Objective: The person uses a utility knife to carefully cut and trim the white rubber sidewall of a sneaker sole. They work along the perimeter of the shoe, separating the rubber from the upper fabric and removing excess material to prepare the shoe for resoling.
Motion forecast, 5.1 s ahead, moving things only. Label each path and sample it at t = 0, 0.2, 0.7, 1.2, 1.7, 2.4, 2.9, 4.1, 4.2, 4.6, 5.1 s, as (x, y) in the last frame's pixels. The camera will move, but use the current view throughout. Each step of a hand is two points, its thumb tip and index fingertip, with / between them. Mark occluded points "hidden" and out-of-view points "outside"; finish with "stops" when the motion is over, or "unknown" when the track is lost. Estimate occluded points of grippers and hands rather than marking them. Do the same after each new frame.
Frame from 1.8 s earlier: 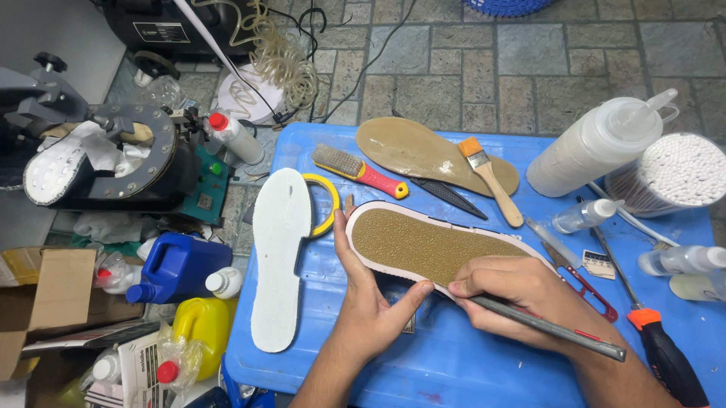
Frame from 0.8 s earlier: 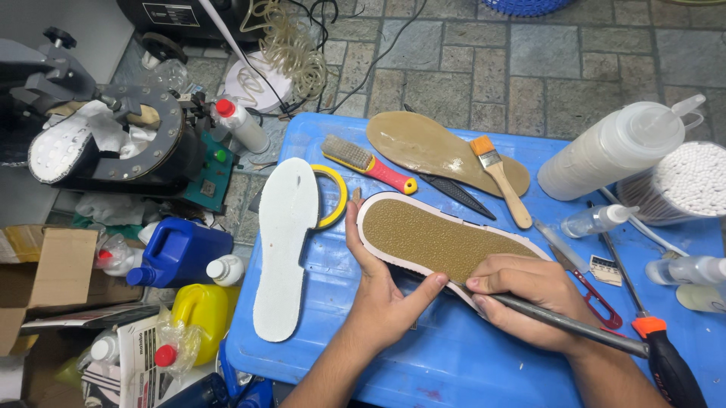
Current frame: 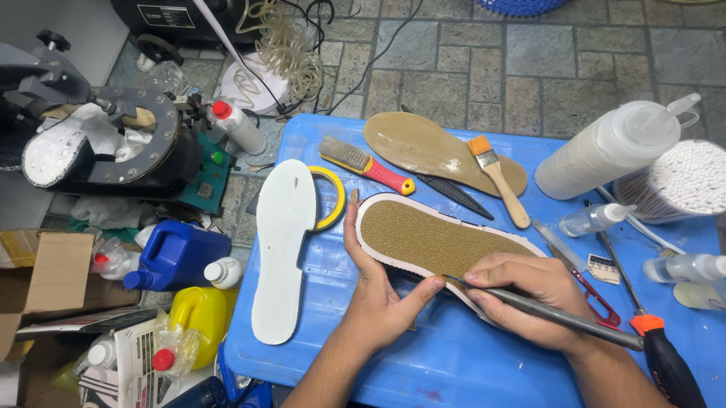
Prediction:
grey and red utility knife: (543, 311) (542, 312) (536, 321) (545, 319) (540, 319) (533, 323) (538, 315) (537, 313) (535, 314) (531, 326) (538, 320)
left hand: (437, 281)/(347, 206) (440, 281)/(348, 204) (441, 283)/(349, 203) (441, 283)/(352, 204) (440, 282)/(352, 204) (440, 282)/(352, 206) (438, 281)/(352, 203) (437, 283)/(352, 206) (437, 284)/(350, 207) (438, 286)/(351, 209) (400, 242)/(356, 201)
right hand: (478, 298)/(475, 285) (475, 301)/(471, 286) (466, 303)/(460, 287) (475, 301)/(472, 290) (471, 301)/(468, 286) (463, 302)/(457, 289) (470, 298)/(471, 287) (464, 300)/(460, 287) (465, 303)/(461, 290) (462, 309)/(459, 296) (470, 309)/(461, 281)

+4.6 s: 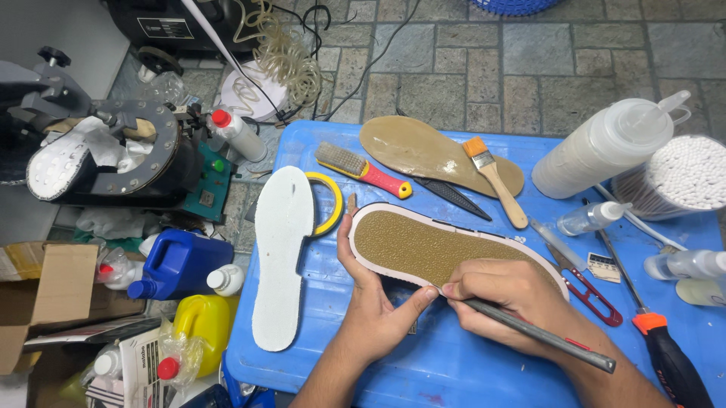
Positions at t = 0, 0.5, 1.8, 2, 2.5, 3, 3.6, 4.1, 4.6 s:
grey and red utility knife: (526, 328) (534, 321) (544, 293) (547, 294) (546, 292) (549, 272) (540, 335) (544, 309) (564, 293)
left hand: (434, 289)/(345, 215) (395, 247)/(350, 207) (404, 217)/(400, 200) (401, 216)/(401, 198) (400, 218)/(399, 198) (406, 224)/(391, 195) (404, 230)/(363, 192) (443, 276)/(340, 216) (445, 278)/(345, 217)
right hand: (458, 313)/(455, 299) (466, 312)/(456, 284) (524, 255)/(514, 300) (526, 257)/(517, 302) (525, 253)/(521, 300) (488, 282)/(494, 264) (462, 308)/(469, 287) (484, 301)/(477, 286) (511, 287)/(503, 275)

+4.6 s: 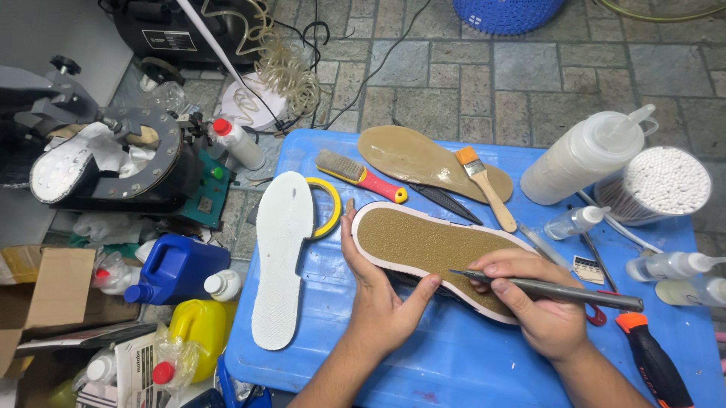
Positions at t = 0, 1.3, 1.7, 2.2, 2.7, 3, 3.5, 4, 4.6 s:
grey and red utility knife: (547, 289) (528, 296) (526, 298) (522, 301) (529, 303) (533, 308) (526, 308) (521, 312) (520, 314)
right hand: (498, 285)/(490, 273) (479, 294)/(475, 279) (476, 297)/(472, 280) (472, 299)/(468, 284) (477, 300)/(474, 286) (484, 301)/(483, 287) (479, 301)/(476, 288) (472, 302)/(469, 288) (465, 297)/(468, 291)

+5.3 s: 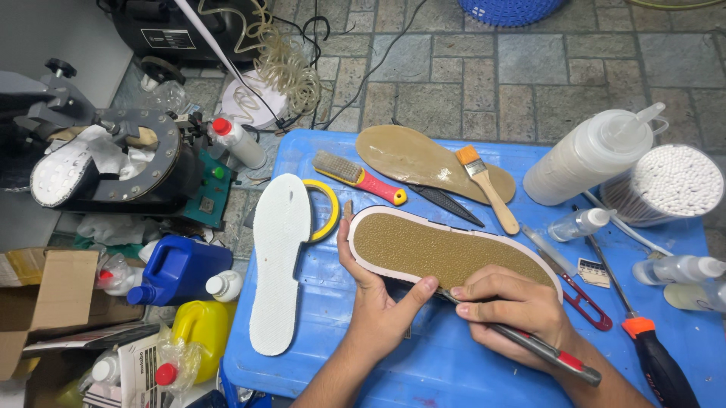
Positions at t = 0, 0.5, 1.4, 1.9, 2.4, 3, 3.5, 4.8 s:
black canvas sneaker with white sidewall and brown sole: (453, 257) (453, 258) (448, 257) (450, 255) (453, 257) (447, 267) (445, 253) (413, 314)
grey and red utility knife: (521, 337) (549, 304) (535, 309) (533, 331) (520, 350) (522, 345) (545, 330) (509, 303)
left hand: (431, 279)/(342, 220) (434, 279)/(345, 218) (428, 283)/(342, 220) (430, 282)/(346, 217) (428, 279)/(345, 217) (423, 284)/(338, 237) (416, 257)/(342, 205) (429, 316)/(426, 284)
right hand: (465, 318)/(459, 307) (495, 295)/(493, 287) (481, 305)/(483, 293) (476, 317)/(473, 300) (469, 332)/(467, 316) (473, 328)/(463, 316) (500, 313)/(498, 303) (457, 308)/(486, 290)

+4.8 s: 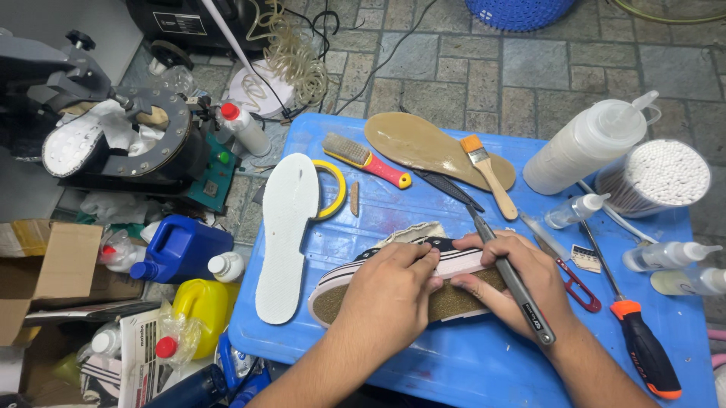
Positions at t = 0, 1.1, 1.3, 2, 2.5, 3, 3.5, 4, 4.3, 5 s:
grey and red utility knife: (510, 275) (505, 282) (506, 283) (504, 287) (506, 290) (497, 295) (496, 297) (498, 295) (505, 285) (524, 282)
left hand: (435, 284)/(433, 256) (430, 266)/(432, 253) (427, 268)/(430, 253) (432, 265)/(433, 259) (436, 275)/(432, 255) (426, 271)/(425, 262) (424, 277)/(431, 268) (424, 272)/(432, 267) (433, 262)/(432, 263) (434, 339)/(419, 243)
right hand: (461, 281)/(490, 263) (455, 271)/(485, 263) (456, 271)/(485, 263) (456, 272)/(485, 267) (459, 275)/(487, 272) (453, 277)/(481, 275) (450, 275)/(481, 277) (454, 273)/(483, 275) (460, 271)/(488, 267) (499, 262)/(531, 247)

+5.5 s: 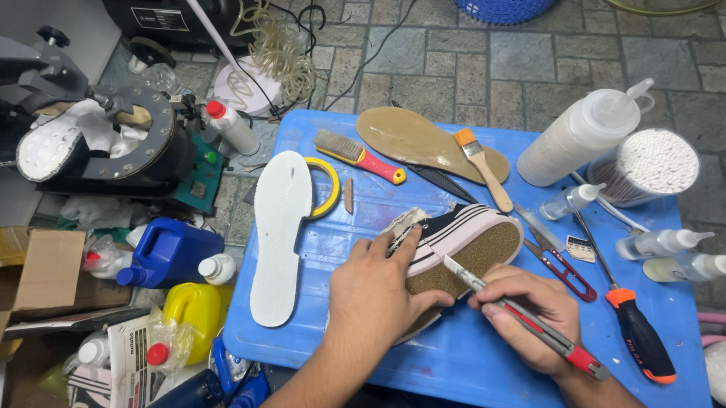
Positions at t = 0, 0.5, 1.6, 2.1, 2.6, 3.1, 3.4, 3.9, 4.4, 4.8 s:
grey and red utility knife: (524, 317) (530, 317) (529, 299) (530, 295) (493, 332) (514, 329) (530, 298) (512, 340) (577, 333) (513, 291)
left hand: (448, 307)/(410, 230) (458, 307)/(414, 223) (456, 304)/(414, 223) (459, 303)/(411, 225) (453, 294)/(411, 229) (461, 299)/(414, 230) (452, 311)/(418, 227) (447, 317)/(428, 230) (447, 318)/(430, 231) (454, 287)/(440, 254)
right hand: (492, 311)/(484, 296) (492, 306)/(487, 298) (485, 291)/(481, 286) (480, 286)/(478, 283) (453, 298)/(462, 286) (468, 298)/(473, 290) (486, 287)/(483, 282) (475, 310)/(477, 299) (567, 318)/(530, 295) (467, 279)/(473, 265)

